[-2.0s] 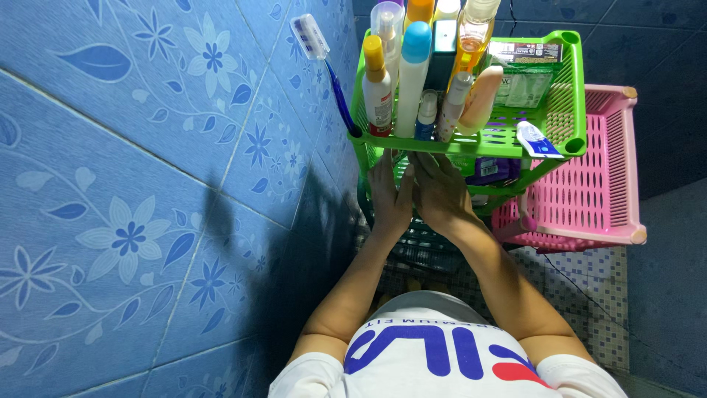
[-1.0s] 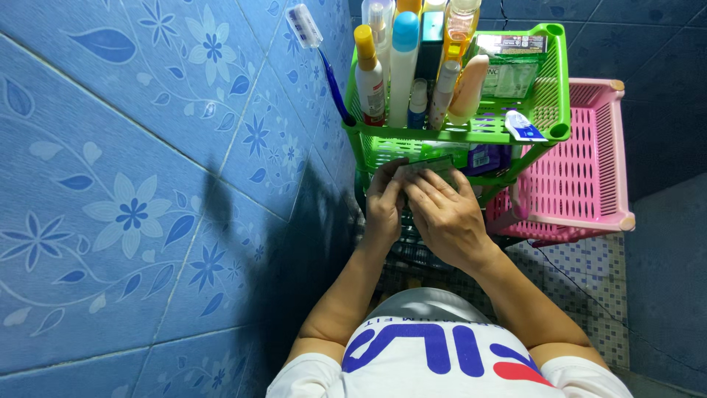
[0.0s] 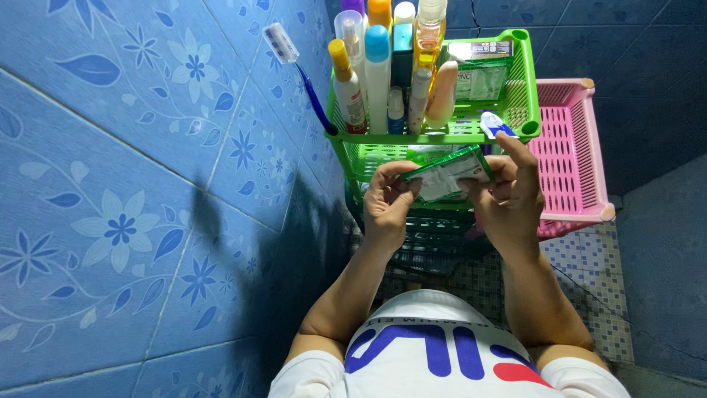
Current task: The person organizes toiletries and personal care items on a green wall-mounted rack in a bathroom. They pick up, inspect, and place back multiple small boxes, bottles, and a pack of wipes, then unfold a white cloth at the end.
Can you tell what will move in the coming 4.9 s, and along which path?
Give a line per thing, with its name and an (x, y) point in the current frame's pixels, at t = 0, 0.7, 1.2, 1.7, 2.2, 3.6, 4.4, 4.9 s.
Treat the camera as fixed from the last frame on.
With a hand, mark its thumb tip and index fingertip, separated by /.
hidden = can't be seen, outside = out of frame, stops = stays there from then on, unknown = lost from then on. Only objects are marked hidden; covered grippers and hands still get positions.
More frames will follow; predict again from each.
green and white Zinc sachet: (447, 175) (471, 151) (510, 122) (511, 69) (484, 75) (479, 91) (480, 99) (480, 99)
left hand: (418, 186)/(413, 166) (464, 162)/(458, 150) (474, 143)/(468, 106) (468, 120)/(473, 80) (487, 117)/(494, 82) (484, 116)/(492, 83) (496, 137)/(511, 115) (487, 145)/(492, 130)
right hand: (461, 180)/(499, 138) (483, 166)/(521, 127) (529, 131)/(542, 120) (563, 61)/(555, 50) (518, 52)/(518, 46) (511, 61)/(523, 54) (520, 137)/(520, 116) (521, 146)/(530, 119)

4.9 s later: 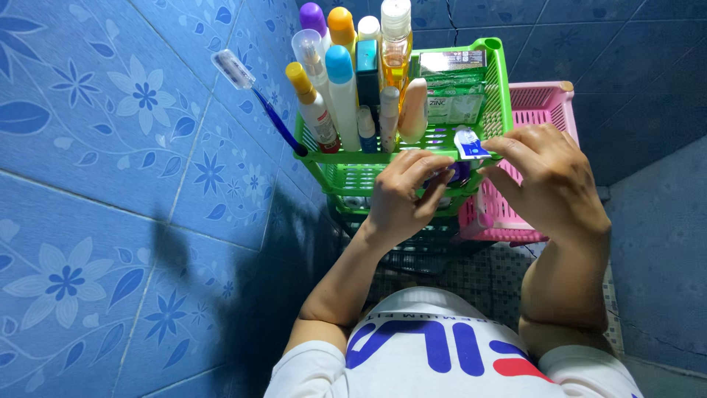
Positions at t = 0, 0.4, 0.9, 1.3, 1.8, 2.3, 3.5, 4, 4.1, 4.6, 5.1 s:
bright green pouch: hidden hidden (394, 185) (394, 185) (394, 185) (394, 185) (382, 185) (381, 190) (380, 194) (377, 218) (393, 235)
left hand: (448, 177)/(450, 162) (434, 211)/(430, 203) (419, 227)/(422, 213) (402, 215)/(406, 198) (391, 196)/(392, 175) (392, 190)/(391, 173) (376, 172)/(372, 168) (373, 195)/(365, 179) (372, 204)/(363, 185) (367, 225)/(365, 208) (390, 248)/(385, 226)
right hand: (484, 173)/(490, 147) (474, 213)/(482, 203) (434, 228)/(435, 215) (423, 216)/(422, 204) (410, 208)/(419, 175) (396, 205)/(405, 172) (388, 210)/(395, 180) (404, 212)/(406, 182) (410, 213)/(409, 193) (413, 247)/(403, 233) (397, 289)/(402, 242)

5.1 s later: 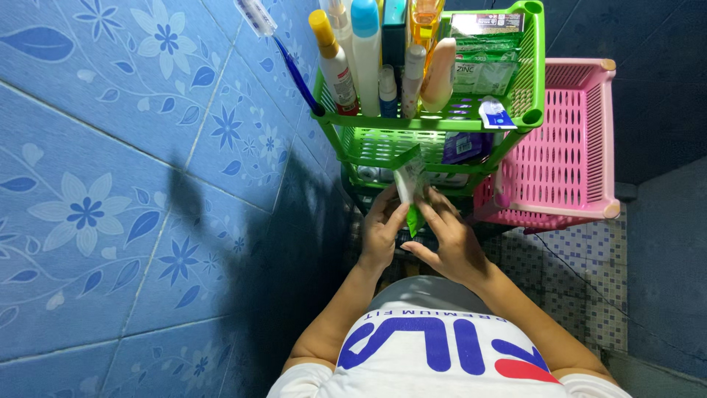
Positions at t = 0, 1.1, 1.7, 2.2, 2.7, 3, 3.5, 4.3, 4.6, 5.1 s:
bright green pouch: (411, 188) (375, 159) (343, 143) (332, 139) (333, 144) stops
left hand: (404, 207)/(401, 186) (379, 195)/(370, 166) (347, 164)/(340, 136) (340, 166)/(331, 142) (340, 178)/(329, 152) (343, 181)/(331, 156) (374, 178)/(367, 150) (439, 161)/(447, 152) (444, 160)/(449, 147) (448, 161)/(456, 152)
right hand: (408, 245)/(418, 199) (392, 185)/(383, 171) (346, 152)/(347, 146) (333, 144)/(339, 143) (334, 155)/(335, 141) (338, 161)/(340, 143) (380, 165)/(382, 145) (427, 183)/(445, 152) (428, 184)/(449, 158) (425, 180)/(443, 159)

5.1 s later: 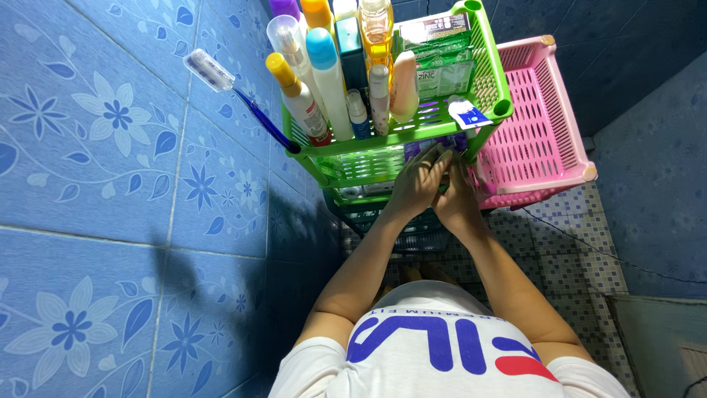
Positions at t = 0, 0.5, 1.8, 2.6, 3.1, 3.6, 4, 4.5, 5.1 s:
purple sachet: (420, 148) (411, 153) (411, 154) (403, 156) (406, 158) (402, 167) (402, 182) (400, 201) (377, 192)
left hand: (444, 159)/(448, 147) (439, 159)/(444, 149) (402, 156)/(397, 160) (398, 150)/(394, 145) (396, 156)/(394, 144) (402, 170)/(396, 155) (393, 187)/(387, 165) (381, 202)/(372, 187) (367, 205)/(368, 202)
right hand: (425, 183)/(438, 158) (427, 174)/(432, 165) (405, 183)/(412, 154) (403, 185)/(405, 149) (408, 181)/(404, 152) (421, 174)/(416, 170) (435, 186)/(426, 182) (443, 190)/(440, 184) (401, 205)/(398, 184)

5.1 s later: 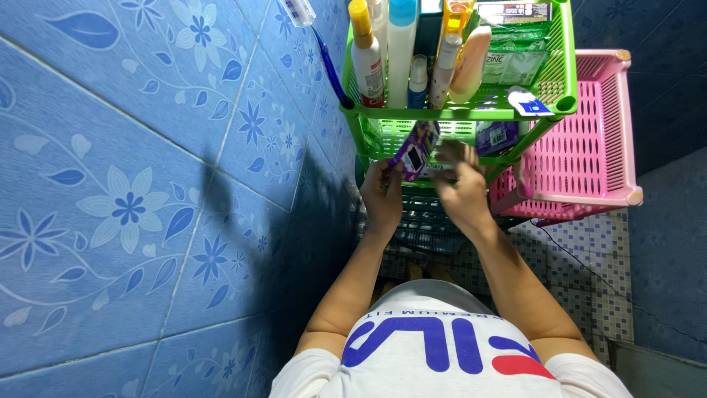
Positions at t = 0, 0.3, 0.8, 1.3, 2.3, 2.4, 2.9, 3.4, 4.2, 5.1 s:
purple sachet: (415, 149) (408, 148) (401, 144) (392, 133) (369, 127) (368, 128) (373, 138) stops
left hand: (399, 167)/(400, 165) (393, 161)/(393, 163) (390, 152)/(388, 158) (391, 143)/(387, 134) (381, 146)/(360, 123) (381, 148)/(360, 124) (380, 151)/(363, 127) (407, 150)/(400, 127) (479, 152)/(479, 134) (488, 152)/(496, 146)
right hand: (431, 173)/(434, 151) (405, 186)/(411, 159) (396, 168)/(406, 151) (395, 146)/(398, 143) (366, 144)/(369, 134) (369, 147)/(371, 137) (374, 149)/(373, 136) (415, 153)/(414, 126) (468, 170)/(480, 147) (465, 178)/(477, 154)

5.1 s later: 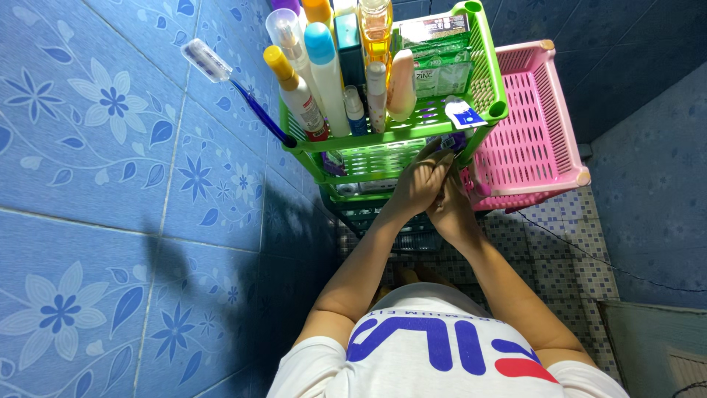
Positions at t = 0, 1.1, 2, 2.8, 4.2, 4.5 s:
purple pouch with barcode: (453, 143) hidden (448, 143) (436, 145) (415, 157) (421, 177)
left hand: (444, 161)/(451, 152) (452, 159)/(465, 140) (436, 154)/(434, 147) (430, 151)/(432, 128) (433, 183)/(426, 171) (412, 186)/(404, 170)
right hand: (426, 192)/(432, 167) (426, 187)/(438, 153) (424, 189)/(428, 158) (426, 178)/(430, 169) (446, 167)/(443, 160) (439, 182)/(448, 174)

